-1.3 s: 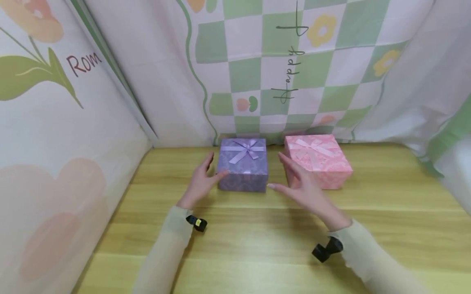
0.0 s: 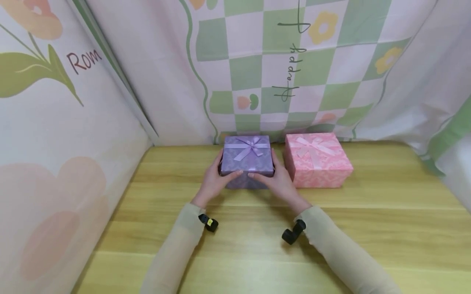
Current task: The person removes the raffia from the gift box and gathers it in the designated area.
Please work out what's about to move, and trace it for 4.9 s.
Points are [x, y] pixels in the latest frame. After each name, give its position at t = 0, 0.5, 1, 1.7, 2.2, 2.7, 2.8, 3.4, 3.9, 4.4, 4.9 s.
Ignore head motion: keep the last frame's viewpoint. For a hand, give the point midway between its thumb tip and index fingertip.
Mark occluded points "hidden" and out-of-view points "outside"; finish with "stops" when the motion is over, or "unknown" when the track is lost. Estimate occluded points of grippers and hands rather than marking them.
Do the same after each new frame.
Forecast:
purple gift box lid with bow: [247, 154] [247, 153] [247, 151] [247, 145] [244, 140] [242, 135] [243, 139] [251, 147] [250, 167] [253, 213] [250, 219]
left hand: [241, 159] [241, 158] [239, 154] [239, 150] [236, 147] [227, 138] [227, 139] [233, 153] [235, 182] [236, 226] [235, 230]
right hand: [272, 160] [272, 159] [271, 154] [273, 150] [276, 146] [286, 138] [288, 138] [289, 148] [292, 185] [293, 226] [287, 231]

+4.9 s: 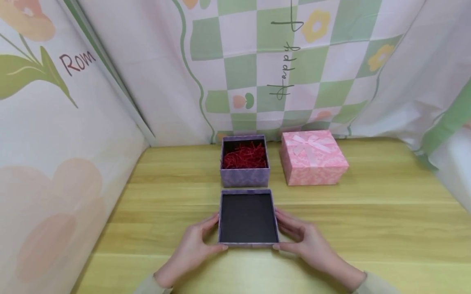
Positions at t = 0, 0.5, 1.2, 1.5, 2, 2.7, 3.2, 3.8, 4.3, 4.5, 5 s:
bunch of red raffia: [245, 157] [245, 157] [245, 157] [245, 157] [245, 157] [245, 157] [245, 157] [230, 156] stops
left hand: [233, 230] [232, 227] [235, 166] [238, 154] [239, 154] [244, 151] stops
right hand: [284, 229] [285, 229] [288, 193] [272, 163] [260, 153] [254, 140] [246, 147] [245, 160] [246, 162] [245, 164] [246, 168]

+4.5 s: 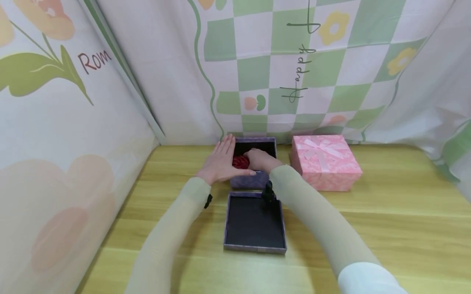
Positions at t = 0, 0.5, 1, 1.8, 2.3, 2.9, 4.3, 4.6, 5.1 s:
bunch of red raffia: [241, 163] [240, 162] [240, 162] [241, 160] [249, 155] [256, 146] [269, 141] [278, 154] [289, 175]
right hand: [254, 166] [255, 170] [253, 169] [256, 165] [260, 151] [265, 137] [282, 126] [288, 137] [298, 156]

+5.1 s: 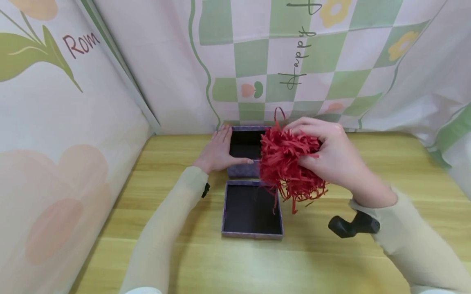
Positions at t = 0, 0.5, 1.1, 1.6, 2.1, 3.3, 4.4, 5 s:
bunch of red raffia: [289, 164] [265, 224] [250, 270] [250, 267] [245, 263] [255, 260] stops
right hand: [298, 145] [264, 208] [250, 260] [248, 255] [242, 250] [252, 237] [364, 138] [351, 149]

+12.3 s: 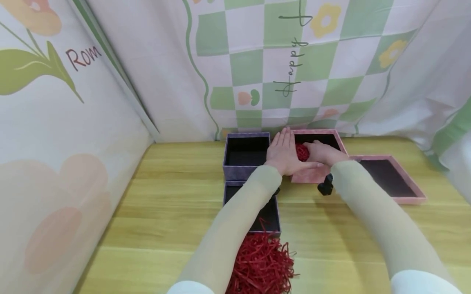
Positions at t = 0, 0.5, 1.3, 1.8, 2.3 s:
bunch of red raffia: [302, 152] [302, 152] [327, 136] [351, 139] [326, 204]
right hand: [310, 156] [313, 157] [327, 129] [357, 135] [328, 194]

